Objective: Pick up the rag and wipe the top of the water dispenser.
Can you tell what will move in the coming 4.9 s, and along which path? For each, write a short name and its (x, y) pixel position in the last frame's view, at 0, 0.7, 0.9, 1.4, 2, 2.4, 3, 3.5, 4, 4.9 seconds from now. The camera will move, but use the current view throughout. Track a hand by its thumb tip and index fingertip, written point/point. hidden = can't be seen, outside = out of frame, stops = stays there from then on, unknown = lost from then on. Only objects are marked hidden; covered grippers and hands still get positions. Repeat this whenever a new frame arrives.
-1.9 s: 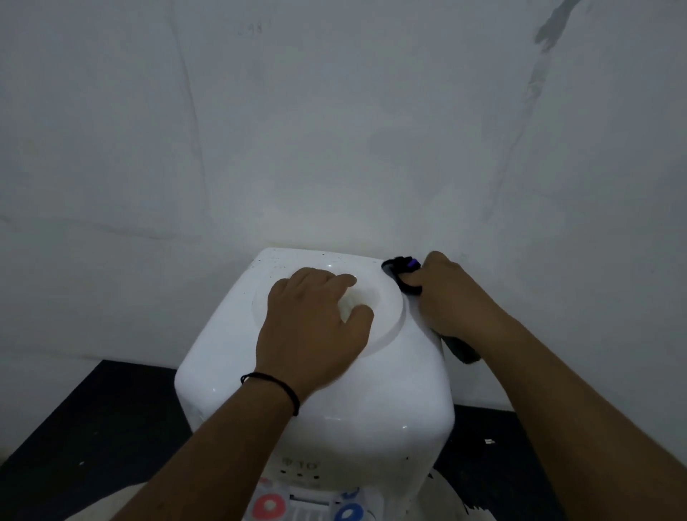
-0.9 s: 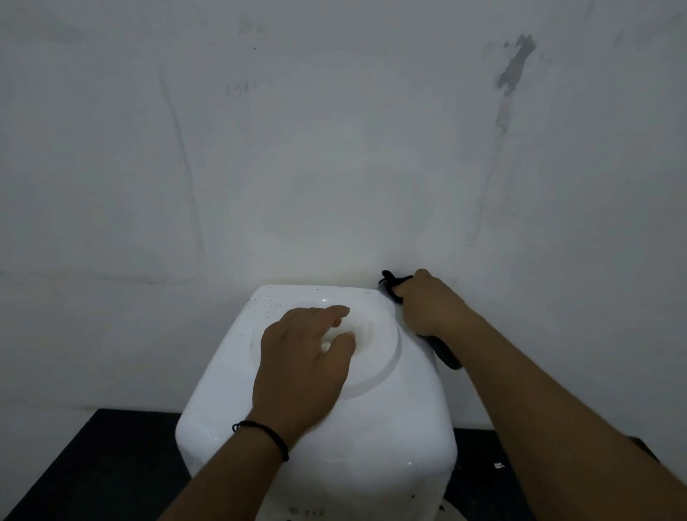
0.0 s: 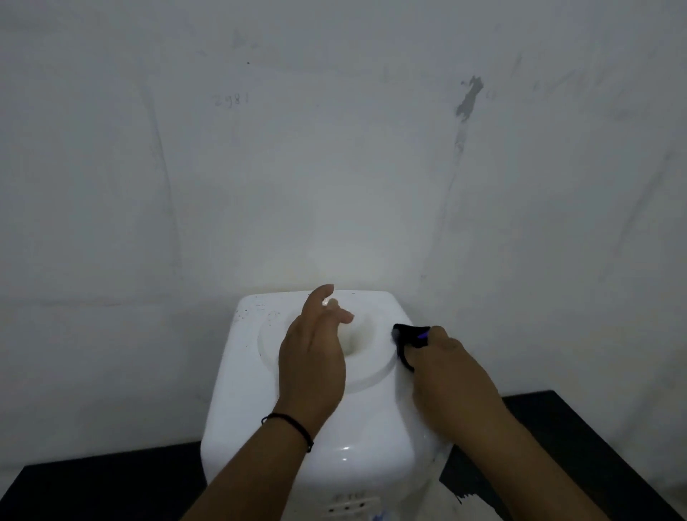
grey and purple rag: (411, 338) (251, 381) (188, 308) (265, 323) (276, 293) (273, 293) (266, 303) (259, 332) (276, 286) (256, 291)
left hand: (334, 302)/(369, 295) (274, 371)/(271, 361) (191, 311)/(194, 325) (245, 336)/(250, 345) (256, 299)/(273, 297) (256, 299)/(262, 316) (254, 307)/(245, 322) (254, 333)/(246, 339) (262, 287)/(255, 301) (252, 290)/(245, 303)
right hand: (418, 360)/(395, 328) (288, 382)/(247, 362) (341, 317)/(314, 308) (337, 287)/(336, 275) (330, 290)/(327, 281) (329, 291)/(327, 288) (333, 286)/(328, 290) (335, 284)/(323, 301) (373, 273)/(361, 278) (393, 275)/(375, 276)

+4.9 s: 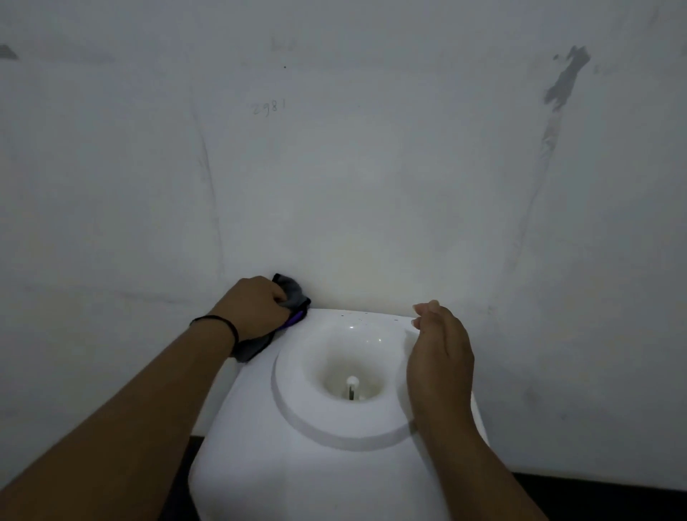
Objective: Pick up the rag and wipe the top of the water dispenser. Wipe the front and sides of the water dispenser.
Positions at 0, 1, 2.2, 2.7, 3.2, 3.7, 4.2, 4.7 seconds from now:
grey and purple rag: (290, 305) (382, 299) (402, 305) (435, 319) (299, 320) (254, 435) outside (491, 493)
left hand: (286, 304)/(278, 316) (376, 299)/(361, 313) (390, 308)/(381, 312) (424, 315)/(424, 318) (291, 316)/(291, 332) (241, 440)/(254, 416) outside (195, 440)/(234, 413)
right hand: (436, 308)/(411, 307) (464, 318)/(441, 300) unknown

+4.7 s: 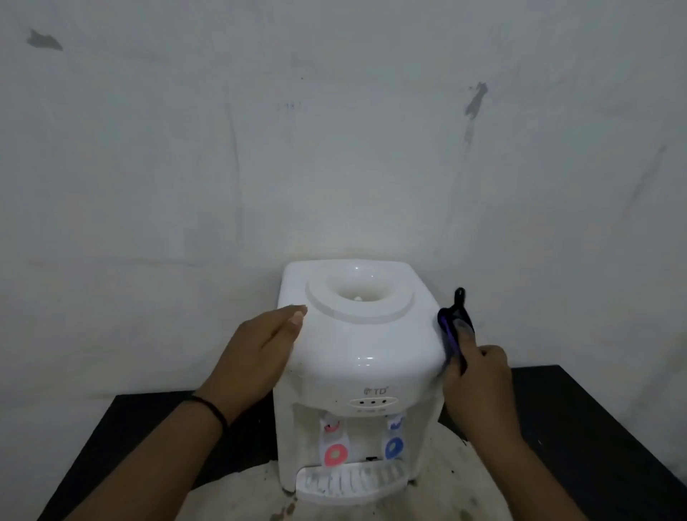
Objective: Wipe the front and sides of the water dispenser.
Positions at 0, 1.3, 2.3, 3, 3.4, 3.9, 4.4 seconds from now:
grey and purple rag: (453, 325) (386, 336) (484, 323) (463, 328) (454, 347) (417, 468) (290, 456)
left hand: (297, 313)/(310, 303) (297, 297)/(303, 290) (327, 309)/(320, 298) (355, 346)/(353, 327) (334, 372)/(331, 358) (354, 496)/(355, 460) (292, 456)/(294, 446)
right hand: (452, 356)/(456, 317) (380, 387)/(378, 344) (490, 338)/(488, 310) (468, 359)/(461, 328) (455, 371)/(448, 338) (410, 469)/(417, 455) (380, 475)/(364, 456)

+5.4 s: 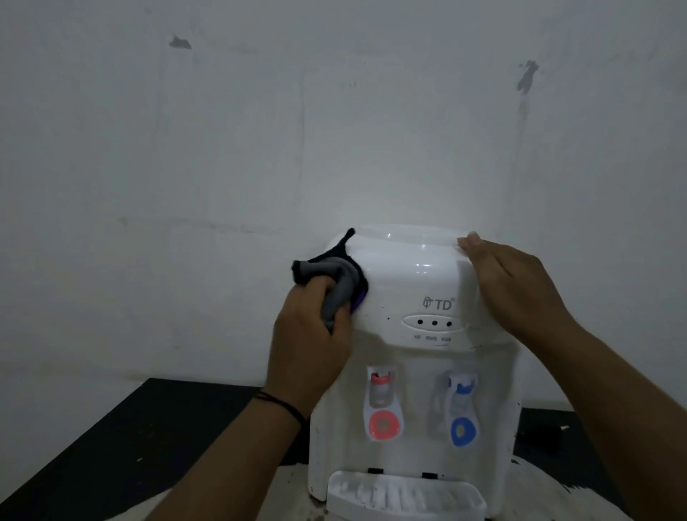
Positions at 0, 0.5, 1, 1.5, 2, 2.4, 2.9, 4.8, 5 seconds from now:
grey and purple rag: (337, 279) (341, 293) (326, 290) (386, 295) (421, 316) (367, 301) (415, 296) (525, 328) (547, 321)
left hand: (341, 303)/(340, 287) (341, 312)/(338, 298) (330, 308)/(330, 297) (393, 322)/(389, 295) (421, 350)/(427, 322) (372, 321)/(371, 296) (421, 329)/(419, 298) (437, 271)/(430, 249) (437, 270)/(429, 249)
right hand: (475, 233)/(466, 255) (463, 243)/(451, 254) (467, 243)/(462, 262) (477, 239)/(465, 256) (479, 238)/(470, 255) (482, 238)/(471, 256) (513, 216)/(485, 224) (509, 374)/(511, 322) (522, 354)/(534, 304)

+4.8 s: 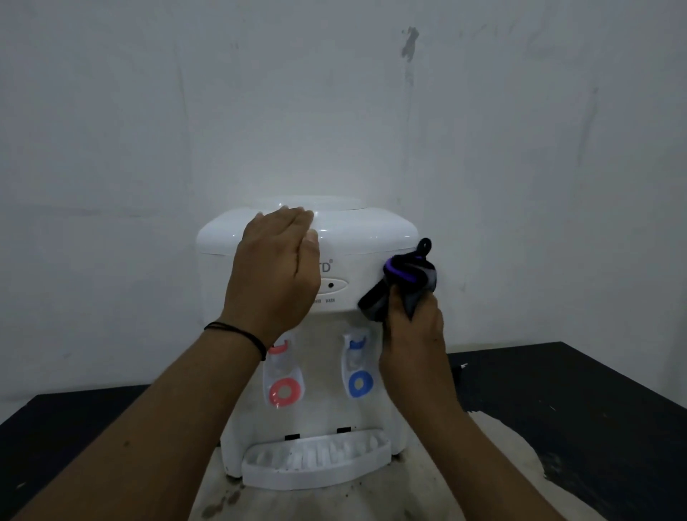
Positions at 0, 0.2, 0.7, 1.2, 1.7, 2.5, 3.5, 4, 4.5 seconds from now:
grey and purple rag: (404, 280) (421, 272) (420, 263) (424, 257) (418, 269) (263, 295) (232, 266) (216, 292) (212, 349)
left hand: (307, 233)/(308, 214) (308, 233)/(307, 214) (307, 232)/(306, 213) (304, 233)/(308, 214) (307, 235)/(308, 218) (264, 204)/(272, 183) (198, 275)/(209, 234) (211, 304)/(212, 309) (213, 355)/(214, 366)
right hand: (393, 324)/(392, 277) (403, 305)/(410, 258) (410, 299)/(411, 246) (404, 300)/(412, 248) (405, 309)/(415, 258) (262, 348)/(244, 295) (284, 244)/(286, 213) (289, 254)/(290, 221) (289, 257)/(289, 222)

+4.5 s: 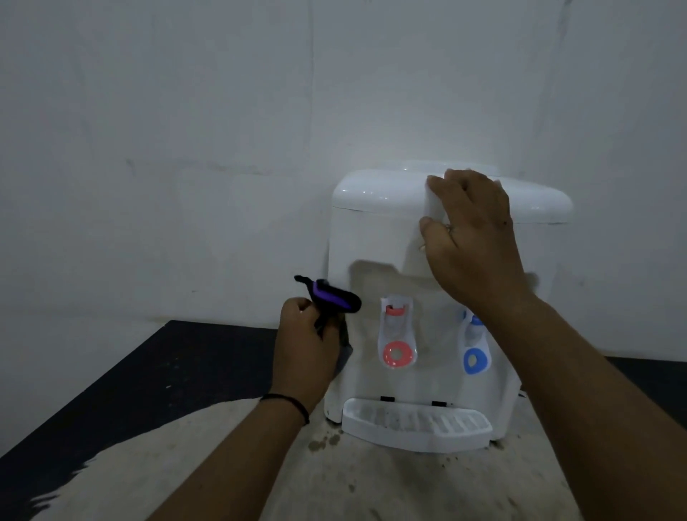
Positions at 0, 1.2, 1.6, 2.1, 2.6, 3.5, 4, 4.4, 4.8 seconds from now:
grey and purple rag: (333, 302) (340, 327) (340, 328) (342, 308) (340, 333) (342, 281) (341, 265) (344, 255) (331, 296)
left hand: (334, 308)/(333, 318) (340, 337)/(335, 353) (340, 337)/(332, 357) (343, 320)/(338, 331) (344, 343)/(338, 364) (365, 290)/(339, 290) (347, 278)/(337, 293) (352, 271)/(336, 281) (339, 305)/(337, 307)
right hand: (433, 219)/(432, 183) (434, 219)/(433, 185) (435, 220)/(433, 185) (437, 219)/(434, 186) (436, 221)/(431, 189) (451, 209)/(434, 180) (446, 209)/(434, 179) (445, 210)/(432, 179) (431, 219)/(433, 176)

